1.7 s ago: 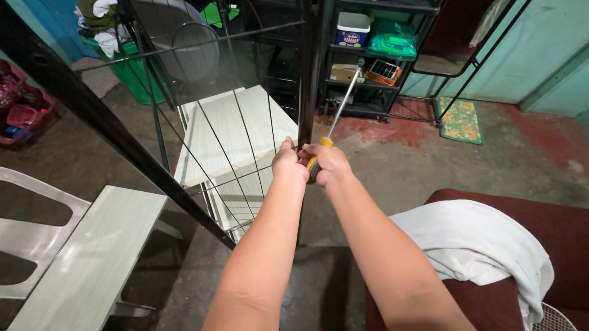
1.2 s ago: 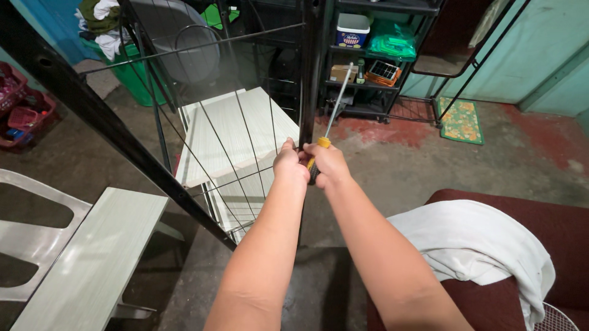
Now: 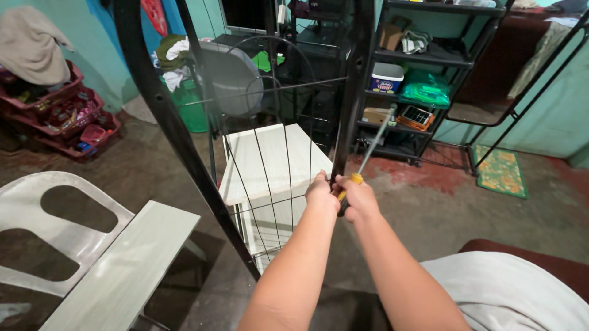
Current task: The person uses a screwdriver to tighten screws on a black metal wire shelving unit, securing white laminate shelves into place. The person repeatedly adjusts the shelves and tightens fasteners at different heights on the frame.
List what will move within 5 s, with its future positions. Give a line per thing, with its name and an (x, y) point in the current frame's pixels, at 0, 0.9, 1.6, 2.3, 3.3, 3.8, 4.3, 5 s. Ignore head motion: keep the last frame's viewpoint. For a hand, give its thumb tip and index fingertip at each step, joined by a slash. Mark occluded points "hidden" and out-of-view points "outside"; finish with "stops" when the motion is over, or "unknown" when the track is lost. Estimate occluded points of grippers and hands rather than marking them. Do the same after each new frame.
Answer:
yellow and black screwdriver: (358, 176) (379, 189) (378, 184) (373, 162) (338, 151) (338, 147) (359, 139) (380, 154)
white laminate shelf board: (274, 163) (274, 162) (268, 167) (275, 161) (277, 159) (283, 155) (299, 155) (335, 153)
left hand: (321, 171)/(327, 176) (322, 171)/(327, 177) (318, 173)/(319, 179) (325, 168)/(329, 174) (324, 173)/(330, 176) (330, 172)/(335, 175) (343, 184)/(338, 182) (346, 202)/(347, 203)
right hand: (338, 177)/(339, 178) (354, 196)/(360, 194) (357, 190)/(355, 190) (352, 166)/(353, 165) (326, 147)/(321, 159) (319, 150)/(321, 153) (343, 149)/(333, 151) (364, 165)/(359, 164)

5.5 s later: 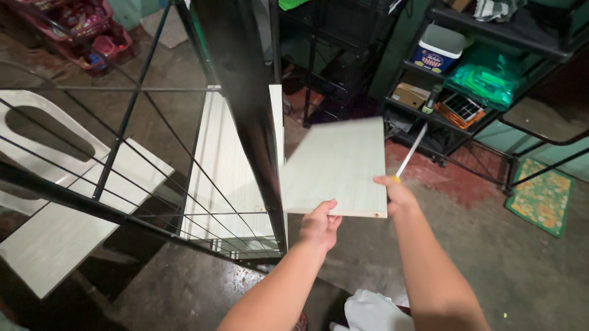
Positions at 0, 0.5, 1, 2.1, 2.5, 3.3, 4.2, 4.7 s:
yellow and black screwdriver: (398, 177) (391, 250) (357, 267) outside outside outside outside (138, 305)
white laminate shelf board: (336, 169) (340, 205) (340, 207) (274, 316) outside outside outside outside
left hand: (333, 202)/(331, 199) (356, 208)/(353, 209) (344, 216)/(341, 219) outside/(265, 330) outside outside outside outside
right hand: (374, 178)/(366, 176) (381, 235)/(383, 241) (353, 247)/(346, 259) outside outside outside outside (125, 294)/(120, 300)

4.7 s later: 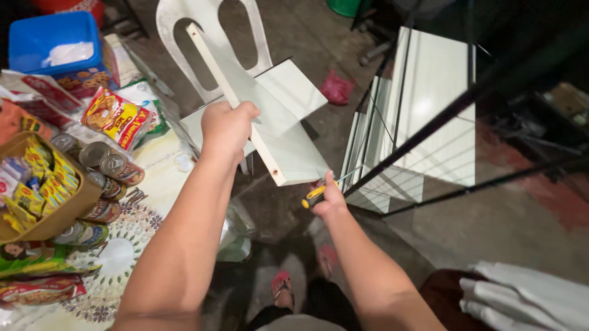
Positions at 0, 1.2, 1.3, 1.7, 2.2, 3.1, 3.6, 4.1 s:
yellow and black screwdriver: (335, 185) (323, 115) (320, 117) (310, 124) (298, 136) (296, 132) (282, 101) (273, 111)
white laminate shelf board: (262, 124) (256, 95) (255, 96) (257, 102) stops
left hand: (254, 108)/(255, 114) (230, 105)/(231, 101) (229, 110)/(229, 105) (223, 133)/(222, 136) (216, 154)/(211, 155) (236, 136)/(235, 141) (266, 107)/(265, 106) (258, 117)/(256, 116)
right hand: (328, 172)/(320, 176) (309, 115)/(311, 117) (307, 117)/(309, 119) (298, 125)/(298, 127) (286, 138)/(287, 141) (284, 133)/(283, 136) (273, 100)/(266, 105) (263, 113)/(255, 119)

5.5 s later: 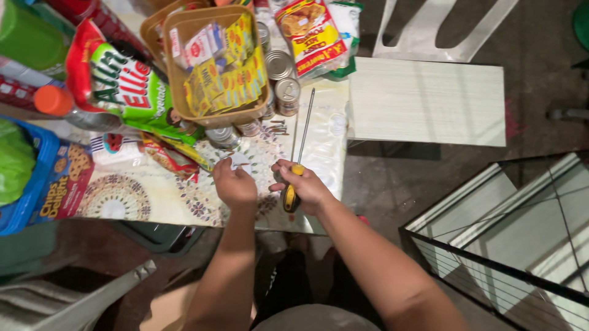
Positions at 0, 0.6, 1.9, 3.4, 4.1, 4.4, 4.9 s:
yellow and black screwdriver: (298, 165) (304, 166) (434, 215) outside outside outside outside
black metal wire shelving unit with white shelves: (543, 234) (543, 234) (543, 234) (543, 234) outside outside outside
left hand: (237, 168)/(230, 159) (264, 174)/(253, 163) (411, 198)/(422, 189) outside outside outside outside
right hand: (283, 168)/(277, 163) (288, 167)/(284, 162) (424, 205)/(419, 190) outside outside outside outside

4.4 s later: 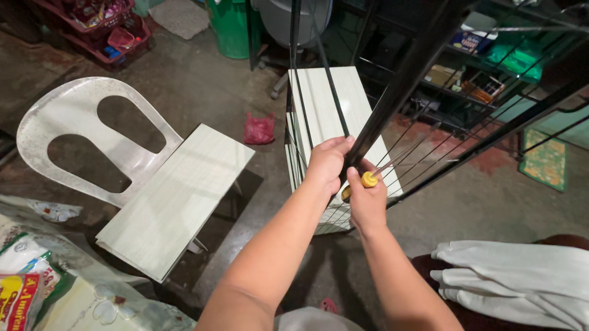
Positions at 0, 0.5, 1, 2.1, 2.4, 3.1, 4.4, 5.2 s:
yellow and black screwdriver: (371, 178) (373, 177) (374, 175) (392, 145) (394, 144) (391, 143) (396, 164) (429, 174)
left hand: (351, 139)/(353, 141) (352, 138)/(352, 139) (351, 138)/(350, 140) (346, 135)/(349, 138) (347, 133)/(354, 138) (344, 123)/(349, 135) (353, 156)/(362, 155) (378, 165)/(383, 163)
right hand: (350, 171)/(357, 157) (353, 171)/(359, 163) (354, 170)/(358, 163) (370, 138)/(374, 132) (371, 136)/(375, 129) (368, 137)/(370, 131) (375, 153)/(384, 144) (406, 162)/(411, 153)

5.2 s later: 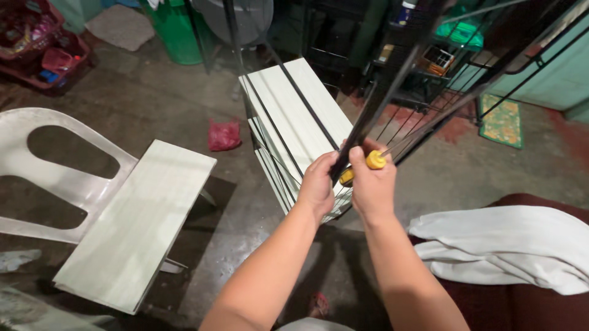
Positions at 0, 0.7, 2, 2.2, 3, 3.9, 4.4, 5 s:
yellow and black screwdriver: (377, 159) (377, 172) (290, 222) (288, 221) (300, 223) (350, 248) (360, 248) (358, 250)
black metal wire shelving unit with white shelves: (302, 124) (312, 127) stops
left hand: (334, 155)/(340, 153) (337, 151)/(343, 153) (285, 204)/(289, 204) (285, 202)/(290, 203) (298, 205)/(301, 206) (317, 206)/(316, 203) (323, 214)/(323, 210) (329, 222)/(328, 218)
right hand: (354, 150)/(359, 140) (355, 164)/(361, 155) (282, 233)/(284, 231) (280, 231)/(281, 228) (298, 237)/(297, 226) (358, 266)/(351, 256) (368, 264)/(362, 255) (367, 265)/(362, 257)

